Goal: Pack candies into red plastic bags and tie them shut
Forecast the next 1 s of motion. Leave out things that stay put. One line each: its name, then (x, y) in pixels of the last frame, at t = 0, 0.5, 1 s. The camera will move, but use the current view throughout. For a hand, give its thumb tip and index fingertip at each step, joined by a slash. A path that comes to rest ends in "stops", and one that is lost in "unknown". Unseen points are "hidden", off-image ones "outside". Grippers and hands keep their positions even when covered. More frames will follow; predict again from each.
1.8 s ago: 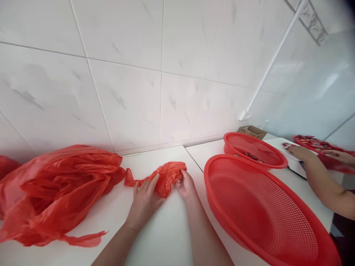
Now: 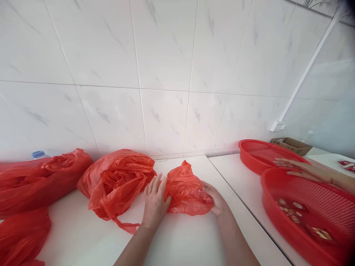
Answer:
red plastic bag: (186, 192) (182, 191) (188, 200)
left hand: (167, 197)/(167, 181) (168, 187)/(171, 189) (172, 200)/(174, 182)
right hand: (201, 186)/(196, 182) (187, 198)/(187, 187) (201, 221)/(193, 207)

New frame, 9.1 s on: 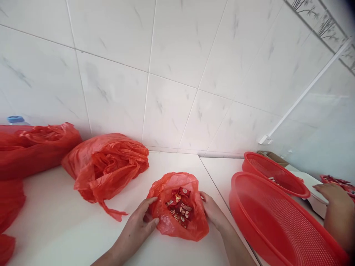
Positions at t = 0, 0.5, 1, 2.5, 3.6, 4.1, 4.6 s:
red plastic bag: (179, 206) (172, 190) (174, 193) (181, 213) (178, 213) (172, 218) (170, 217)
bunch of small wrapped candies: (180, 206) (178, 195) hidden hidden hidden hidden hidden
left hand: (156, 217)/(159, 200) (142, 177)/(140, 166) (131, 165)/(125, 154) (172, 190)/(171, 195) (159, 240)/(159, 203) (171, 221)/(173, 218) (171, 232)/(164, 196)
right hand: (195, 199)/(192, 198) (218, 173)/(219, 169) (223, 167)/(220, 168) (191, 190)/(185, 208) (195, 196)/(193, 174) unknown

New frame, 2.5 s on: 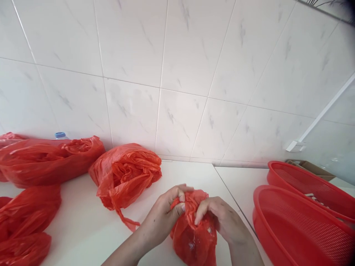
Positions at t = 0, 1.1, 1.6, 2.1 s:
red plastic bag: (194, 229) (191, 229) (186, 233) (184, 232)
left hand: (184, 203)/(183, 208) (171, 258)/(171, 216) (185, 237)/(187, 233) (184, 250)/(177, 208)
right hand: (204, 205)/(198, 224) (210, 211)/(206, 186) unknown

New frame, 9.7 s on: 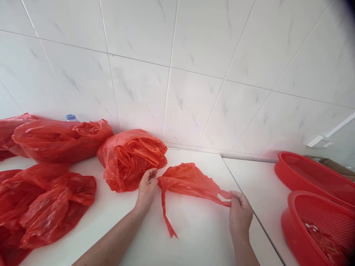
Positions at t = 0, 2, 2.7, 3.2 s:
red plastic bag: (187, 183) (192, 209) (196, 214) (195, 213)
left hand: (157, 178)/(158, 171) (178, 200)/(178, 205) (188, 212)/(194, 220) (172, 195)/(173, 185)
right hand: (233, 200)/(230, 193) (215, 193)/(209, 200) (231, 192)/(226, 193) (233, 191)/(224, 184)

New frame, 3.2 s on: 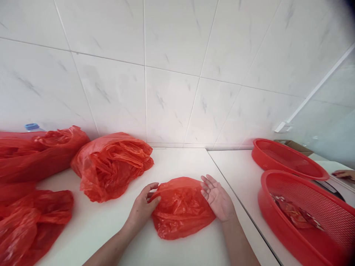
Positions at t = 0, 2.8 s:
bunch of red and white wrapped candies: (294, 213) (259, 186)
right hand: (214, 181)/(206, 175) (254, 188)/(248, 185)

